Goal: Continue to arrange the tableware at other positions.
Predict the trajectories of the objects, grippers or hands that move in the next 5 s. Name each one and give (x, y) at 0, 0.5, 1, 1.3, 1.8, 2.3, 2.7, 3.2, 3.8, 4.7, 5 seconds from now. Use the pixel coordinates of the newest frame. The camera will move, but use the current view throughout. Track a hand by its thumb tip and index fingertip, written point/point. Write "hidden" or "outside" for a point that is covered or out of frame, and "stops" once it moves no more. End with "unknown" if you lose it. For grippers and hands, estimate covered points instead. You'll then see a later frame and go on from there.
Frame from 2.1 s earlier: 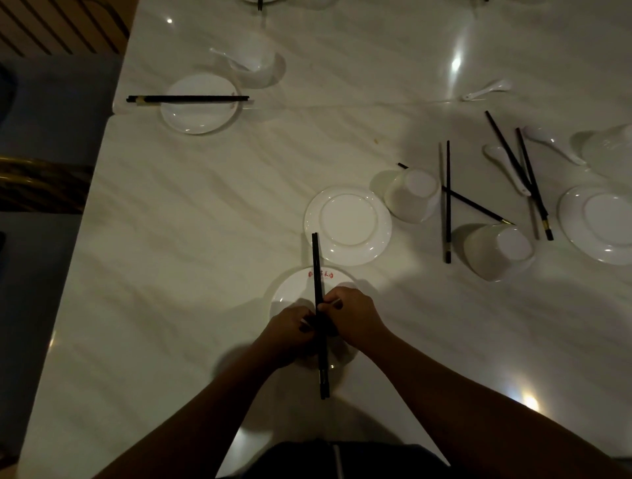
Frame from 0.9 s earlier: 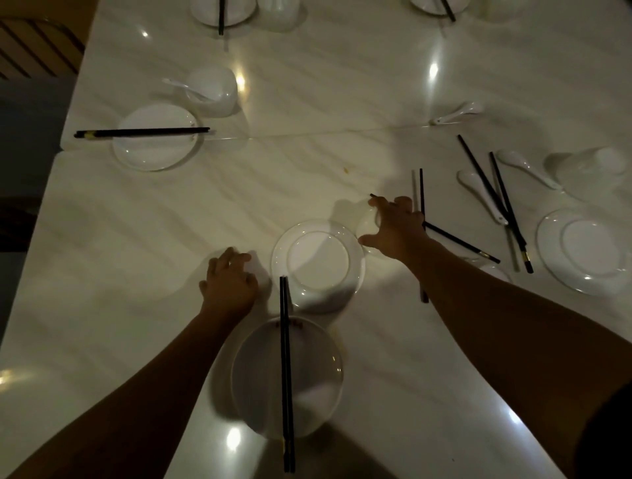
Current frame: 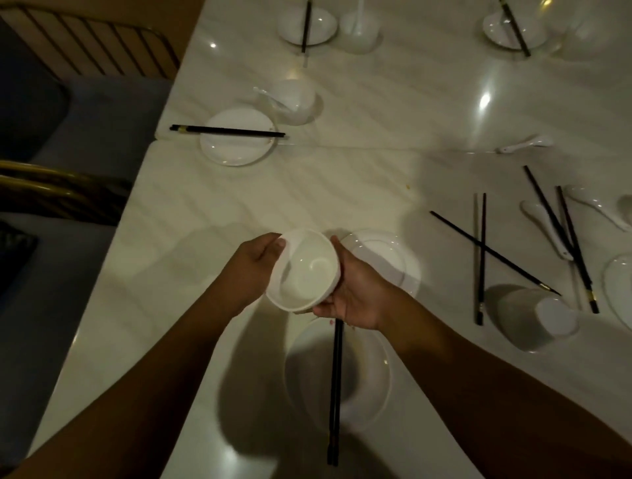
small white bowl: (303, 270) (263, 283) (266, 295) stops
white ceramic spoon: (526, 144) (526, 144) (526, 144) (526, 144) (526, 144) (526, 144) (538, 142) (512, 147) (348, 256) (267, 313) (266, 302)
left hand: (281, 236)/(293, 237) (233, 271)/(236, 274) (236, 286)/(239, 287) (243, 280)/(232, 279) (421, 242)/(408, 220) (459, 192)/(447, 172) (467, 189)/(451, 167) (459, 187)/(441, 175) (289, 278)/(284, 263) (218, 347)/(223, 332) (235, 315)/(240, 295)
right hand: (330, 236)/(301, 266) (305, 269)/(298, 275) (301, 276)/(296, 286) (307, 278)/(300, 281) (473, 241)/(470, 233) (507, 177)/(513, 156) (502, 149)/(513, 146) (514, 157)/(517, 150) (360, 299)/(352, 297) (253, 345)/(251, 346) (304, 342)/(301, 348)

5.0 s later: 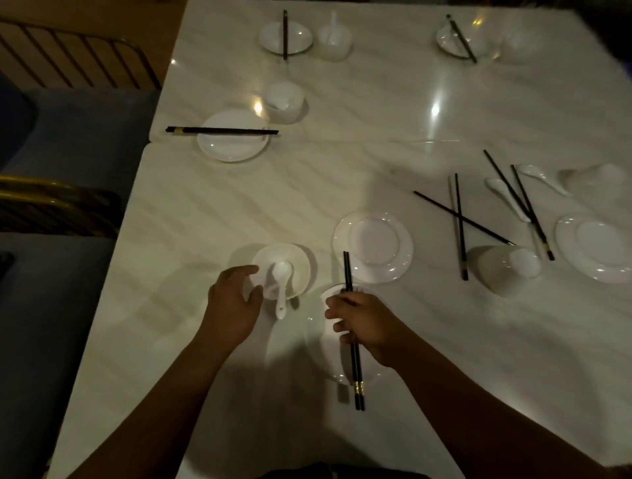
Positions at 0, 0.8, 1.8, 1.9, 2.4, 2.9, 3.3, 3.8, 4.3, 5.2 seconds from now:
white plate with red lettering: (373, 246) (371, 246) (392, 238) (399, 233) (523, 210) outside outside outside outside outside
left hand: (259, 287)/(260, 269) (373, 223)/(356, 215) (382, 212)/(372, 217) (388, 206)/(390, 211) (568, 232)/(563, 219) outside outside outside outside (618, 313)/(620, 309)
right hand: (327, 299)/(323, 306) (403, 277)/(393, 245) (428, 238)/(420, 223) (435, 231)/(427, 219) (575, 195)/(547, 202) outside outside outside outside outside

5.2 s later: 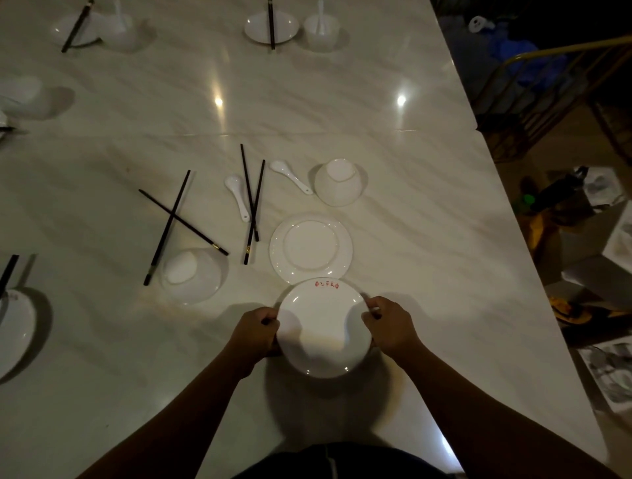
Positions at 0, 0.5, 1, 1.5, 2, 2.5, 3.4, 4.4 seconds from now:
white plate with red lettering: (324, 327) (327, 315) stops
pair of black chopsticks: (253, 203) (253, 203) (253, 203) (254, 205) (259, 202) (258, 193) (362, 253) (322, 330)
left hand: (276, 321)/(284, 317) (278, 310)/(285, 305) (241, 255)/(243, 257) (218, 212)/(218, 214) (220, 213)/(213, 218) (220, 217)/(218, 215) (290, 255)/(294, 223) (322, 341)/(326, 347)
right hand: (365, 311)/(366, 308) (367, 300)/(365, 297) (309, 241)/(313, 233) (247, 186)/(259, 194) (251, 181)/(254, 183) (250, 172)/(255, 175) (359, 229)/(359, 226) (323, 288)/(327, 288)

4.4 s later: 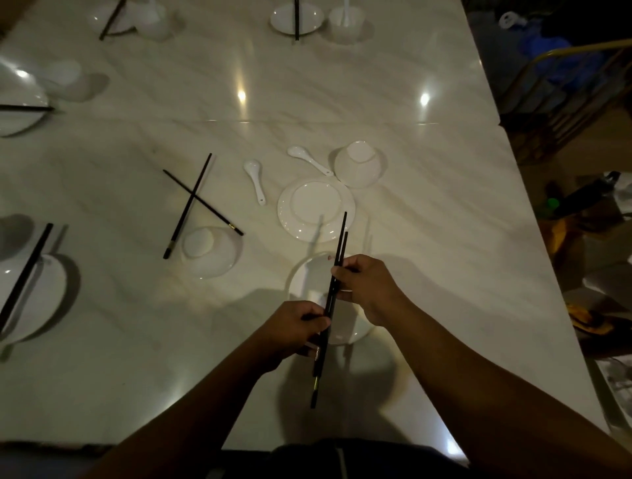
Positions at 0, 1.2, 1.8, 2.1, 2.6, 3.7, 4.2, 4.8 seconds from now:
pair of black chopsticks: (329, 308) (330, 324) (332, 319) (336, 318) (338, 314) stops
small white bowl: (208, 251) (208, 251) (208, 251) (208, 251) (208, 251) (215, 246) (244, 254) (255, 257)
left hand: (328, 319)/(332, 325) (331, 347)/(327, 354) (322, 328)/(324, 292) (332, 329)/(329, 291) (324, 309)/(318, 272) (233, 264)/(213, 225) (214, 237)/(229, 232) (231, 239)/(241, 238)
right hand: (332, 269)/(337, 269) (330, 308)/(334, 307) (335, 305)/(336, 304) (336, 304)/(337, 304) (341, 281)/(341, 281) (257, 236)/(257, 240) (265, 236)/(264, 243) (269, 248)/(277, 252)

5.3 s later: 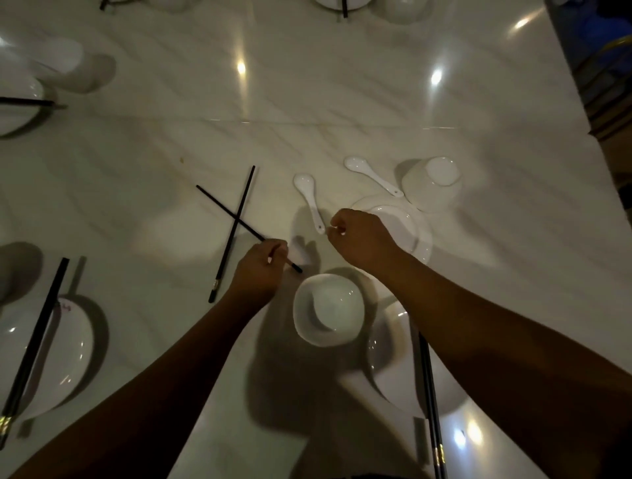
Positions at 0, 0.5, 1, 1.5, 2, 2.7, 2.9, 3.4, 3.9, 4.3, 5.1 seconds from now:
white ceramic spoon: (310, 201) (306, 191) (331, 215) (333, 341) (334, 332) (335, 340) stops
left hand: (283, 246)/(288, 246) (285, 229)/(282, 215) (291, 239)/(290, 219) (276, 317)/(273, 299) (282, 350)/(278, 320) (313, 343)/(309, 317) (425, 359)/(405, 323) (621, 381)/(589, 346) (596, 369)/(560, 344) (592, 304)/(558, 292) (488, 227)/(456, 223)
right hand: (328, 227)/(333, 223) (310, 210)/(317, 190) (330, 228)/(330, 224) (334, 352)/(342, 335) (336, 337)/(344, 340) (415, 339)/(424, 349) (479, 350)/(478, 345) outside (608, 336)/(582, 312) (592, 274)/(563, 260) (484, 190)/(455, 165)

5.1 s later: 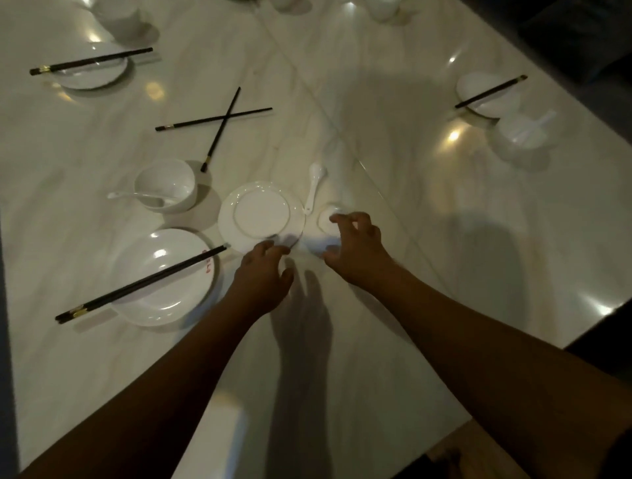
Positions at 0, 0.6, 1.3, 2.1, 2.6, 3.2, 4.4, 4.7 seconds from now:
small white bowl: (331, 228) (339, 229) (373, 272) (358, 261) (352, 261) stops
white ceramic spoon: (314, 187) (314, 187) (314, 187) (314, 187) (314, 187) (337, 184) (368, 276) (360, 275)
left hand: (292, 270)/(286, 246) (327, 274)/(320, 277) (352, 257)/(350, 258) (332, 253)/(331, 263) (303, 251)/(309, 263) (307, 281)/(289, 266) (323, 290)/(305, 281) (327, 272)/(310, 265)
right hand: (324, 249)/(334, 215) (332, 242)/(324, 203) (384, 231)/(373, 254) (364, 234)/(357, 237) (351, 210)/(350, 221) (349, 198)/(345, 189) (368, 275)/(379, 265) (369, 255)/(381, 256)

